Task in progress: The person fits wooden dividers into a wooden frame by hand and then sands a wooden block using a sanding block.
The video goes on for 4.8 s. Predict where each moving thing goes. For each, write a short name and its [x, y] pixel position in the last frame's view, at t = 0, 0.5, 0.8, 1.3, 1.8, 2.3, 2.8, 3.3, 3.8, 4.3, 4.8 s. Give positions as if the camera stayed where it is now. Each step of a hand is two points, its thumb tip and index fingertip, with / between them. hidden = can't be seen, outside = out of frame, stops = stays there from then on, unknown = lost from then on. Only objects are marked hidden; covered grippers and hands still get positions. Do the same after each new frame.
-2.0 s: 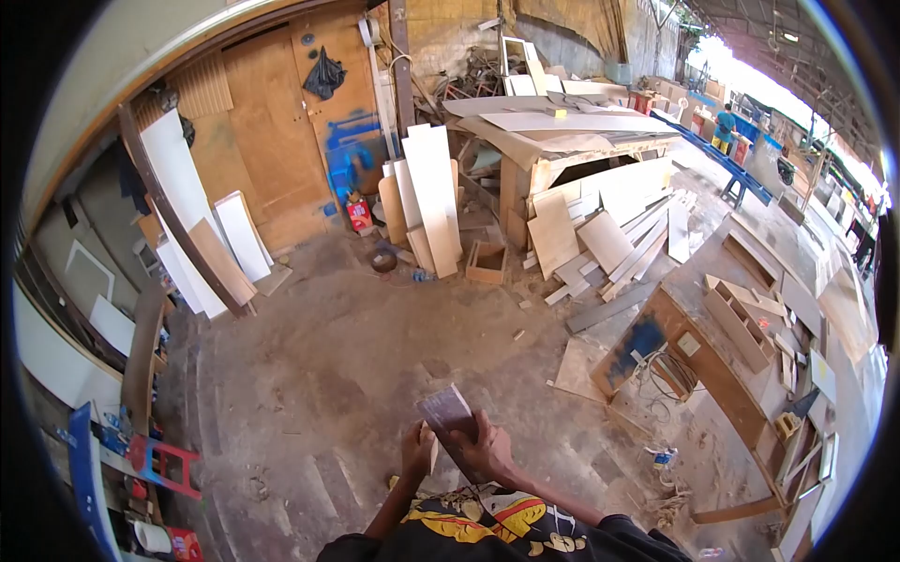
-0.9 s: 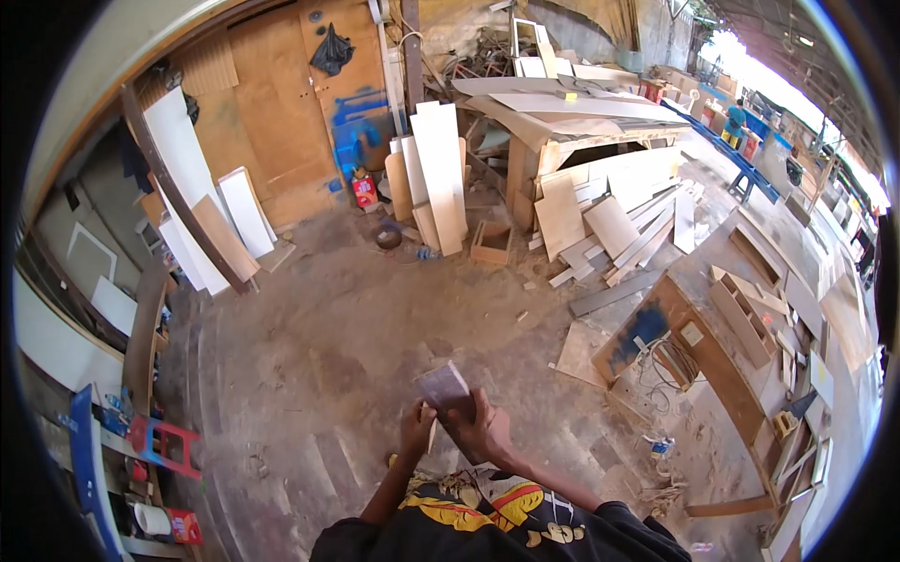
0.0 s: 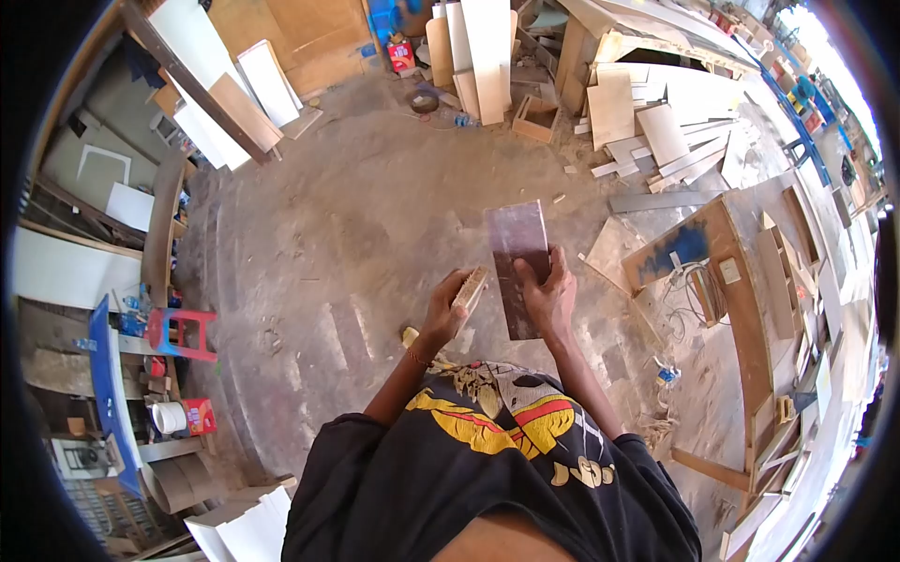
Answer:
dark purple sanding block: [522, 267] [530, 259] [508, 268] [509, 260] [508, 267] [508, 276] [500, 273] [494, 292] [481, 274] [418, 217] [383, 180]
small light wooden block: [470, 292] [475, 295] [471, 296] [471, 293] [469, 305] [467, 302] [468, 310] [458, 308] [446, 293] [398, 260] [332, 228]
left hand: [465, 305]/[481, 276] [432, 278]/[484, 266] [436, 267]/[486, 262] [433, 266]/[480, 261] [429, 277]/[478, 273] [433, 275]/[479, 270] [436, 280]/[477, 278] [425, 277]/[468, 272] [413, 269]/[458, 264] [366, 232]/[408, 234] [296, 200]/[353, 200]
right hand: [517, 264]/[538, 254] [526, 255]/[550, 245] [506, 275]/[529, 259] [508, 264]/[533, 249] [506, 272]/[528, 260] [507, 279]/[530, 267] [499, 280]/[522, 267] [491, 298]/[512, 282] [480, 278]/[502, 263] [411, 218]/[438, 204] [381, 171]/[403, 166]

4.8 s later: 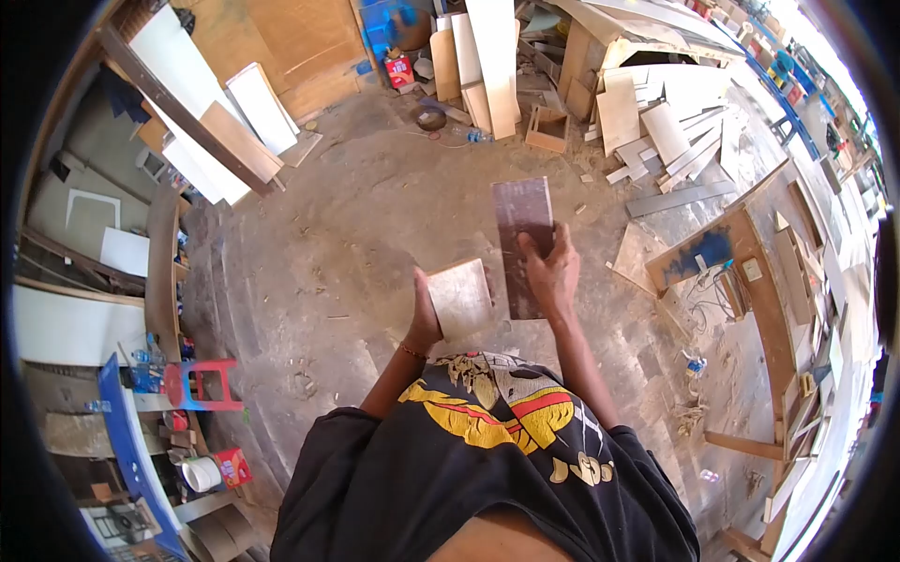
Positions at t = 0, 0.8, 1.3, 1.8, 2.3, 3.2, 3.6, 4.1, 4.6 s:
dark purple sanding block: [525, 246] [484, 276] [485, 272] [468, 272] [485, 257] [479, 271] [484, 265] [500, 252] [517, 255]
small light wooden block: [460, 298] [452, 292] [454, 277] [443, 293] [457, 279] [450, 292] [455, 300] [466, 294] [472, 292]
left hand: [403, 266]/[479, 264] [449, 282]/[466, 267] [463, 282]/[461, 269] [437, 259]/[454, 265] [431, 239]/[477, 258] [450, 255]/[471, 267] [459, 264]/[472, 269] [470, 273]/[477, 281] [458, 270]/[487, 278]
right hand: [524, 236]/[543, 229] [483, 287]/[509, 273] [486, 278]/[508, 267] [467, 282]/[491, 269] [484, 262]/[508, 253] [477, 278]/[502, 267] [483, 274]/[507, 264] [496, 261]/[520, 255] [516, 252]/[538, 249]

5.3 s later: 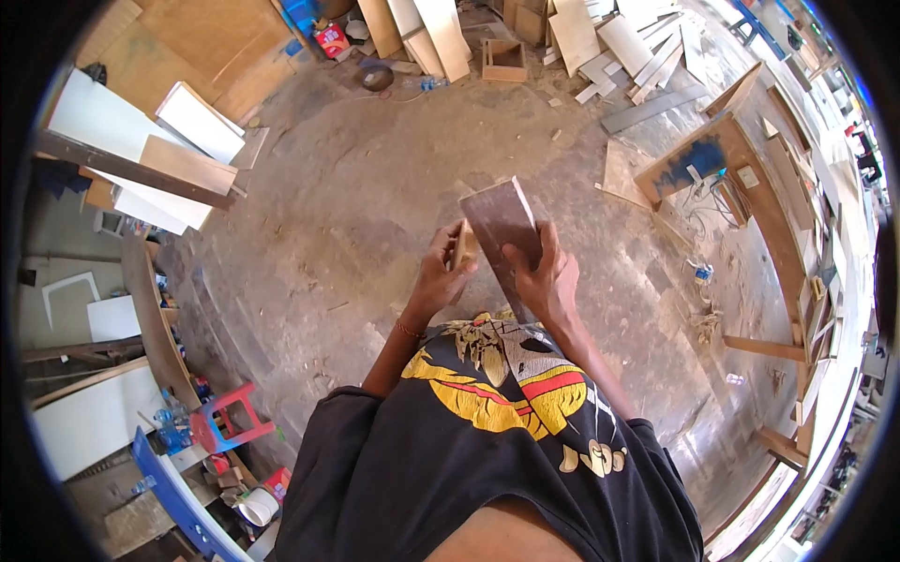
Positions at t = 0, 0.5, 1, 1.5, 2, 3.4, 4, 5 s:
dark purple sanding block: [506, 242] [500, 253] [506, 248] [512, 228] [507, 225] [540, 296] [603, 335] [607, 337]
small light wooden block: [461, 246] [460, 262] [474, 274] [489, 277] [485, 278] [504, 323] [589, 379] [568, 363]
left hand: [476, 259]/[466, 222] [483, 278]/[462, 232] [494, 301]/[477, 247] [504, 305]/[490, 249] [501, 305]/[486, 250] [533, 340]/[506, 290] [607, 398]/[586, 356] [575, 365]/[563, 341]
right hand: [509, 249]/[532, 230] [508, 259]/[529, 236] [509, 257]/[529, 234] [514, 232]/[539, 216] [505, 248]/[532, 227] [546, 311]/[569, 281] [608, 347]/[627, 320] [609, 328]/[602, 322]

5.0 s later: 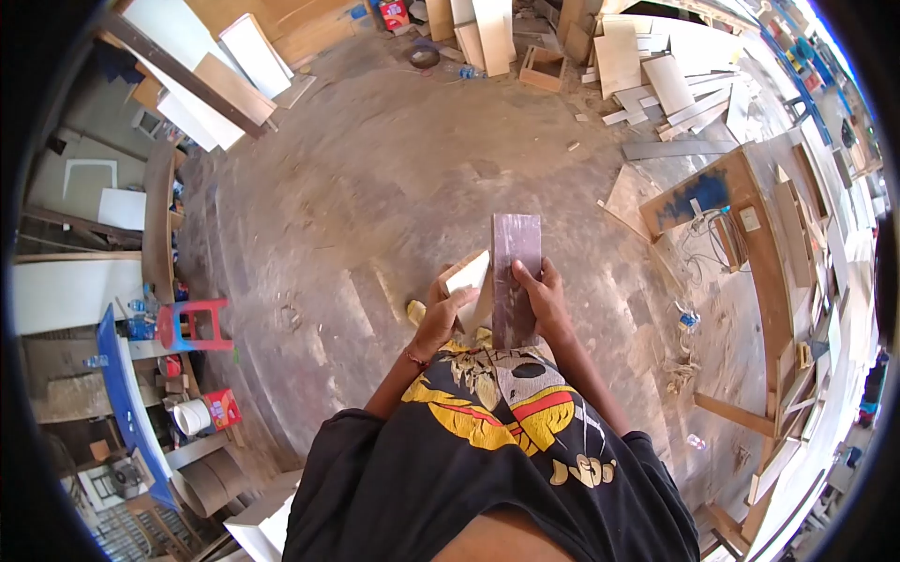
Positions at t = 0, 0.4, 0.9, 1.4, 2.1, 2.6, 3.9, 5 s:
dark purple sanding block: [516, 275] [494, 252] [489, 260] [473, 283] [482, 274] [469, 293] [497, 275] [490, 266]
small light wooden block: [468, 288] [453, 280] [457, 287] [450, 306] [453, 304] [446, 315] [465, 306] [468, 302]
left hand: [472, 288]/[470, 266] [473, 302]/[461, 261] [475, 306]/[457, 265] [457, 302]/[443, 270] [436, 306]/[453, 272] [440, 297]/[451, 268] [487, 344]/[464, 282] [492, 341]/[464, 279]
right hand: [516, 262]/[517, 262] [490, 255]/[515, 242] [483, 268]/[509, 260] [471, 293]/[499, 279] [475, 285]/[502, 278] [466, 305]/[496, 297] [494, 286]/[521, 273] [491, 277]/[518, 265]

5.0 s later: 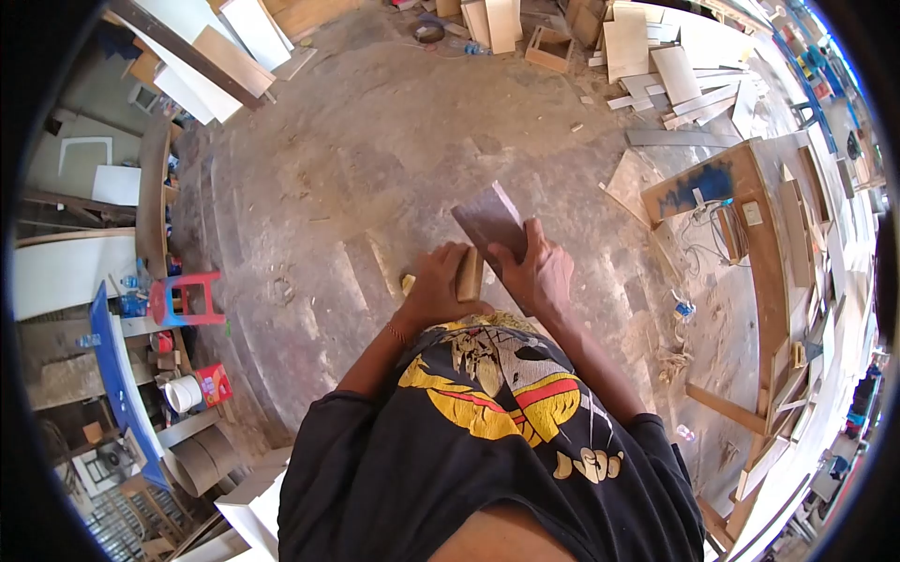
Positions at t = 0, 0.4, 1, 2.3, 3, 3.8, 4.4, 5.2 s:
dark purple sanding block: [495, 236] [500, 238] [501, 255] [510, 232] [595, 259] [542, 135] [504, 114] [498, 110]
small light wooden block: [470, 274] [471, 278] [463, 269] [477, 271] [546, 274] [491, 166] [466, 140] [462, 137]
left hand: [494, 316]/[466, 249] [492, 320]/[466, 251] [482, 308]/[459, 240] [501, 308]/[476, 250] [547, 310]/[562, 254] [495, 206]/[505, 152] [480, 177]/[491, 127] [468, 177]/[484, 131]
right hand: [496, 249]/[524, 237] [496, 248]/[525, 238] [501, 257]/[529, 248] [509, 248]/[538, 239] [581, 275]/[610, 281] [532, 150]/[566, 160] [494, 135]/[531, 140] [488, 129]/[525, 136]

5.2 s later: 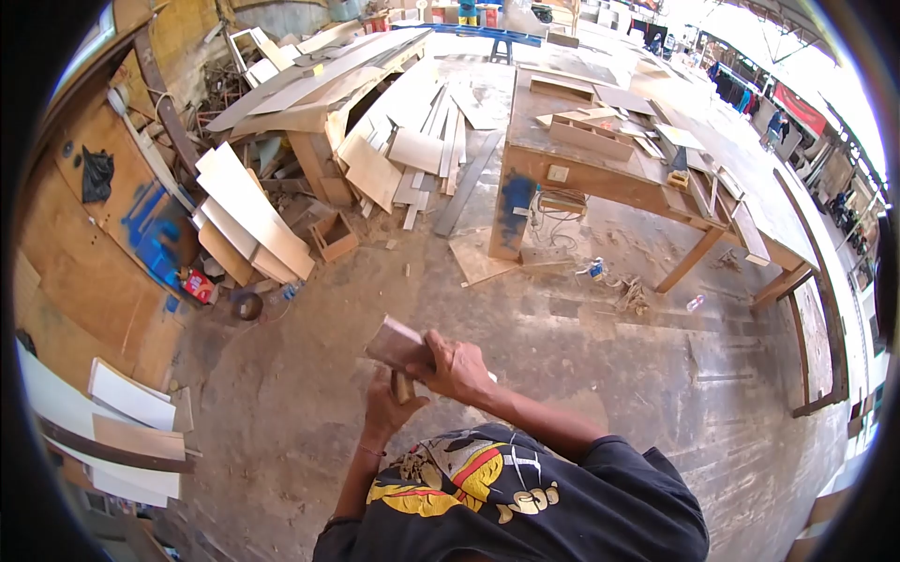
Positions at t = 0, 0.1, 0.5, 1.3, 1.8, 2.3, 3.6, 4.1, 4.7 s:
dark purple sanding block: [404, 351] [397, 362] [389, 369] [390, 372] [396, 365] [400, 346] [408, 357] [413, 374] [416, 365]
small light wooden block: [402, 386] [393, 393] [386, 398] [387, 401] [396, 400] [400, 392] [387, 383] [382, 391] [394, 396]
left hand: [434, 402]/[406, 368] [426, 401]/[400, 368] [418, 407]/[390, 374] [418, 414]/[383, 376] [426, 420]/[394, 374] [425, 413]/[392, 376] [418, 409]/[378, 364] [414, 415]/[374, 371] [421, 423]/[385, 374]
right hand: [413, 368]/[434, 348] [407, 377]/[428, 357] [399, 386]/[418, 364] [400, 391]/[419, 370] [406, 378]/[425, 357] [401, 362]/[421, 343] [404, 361]/[426, 345] stops

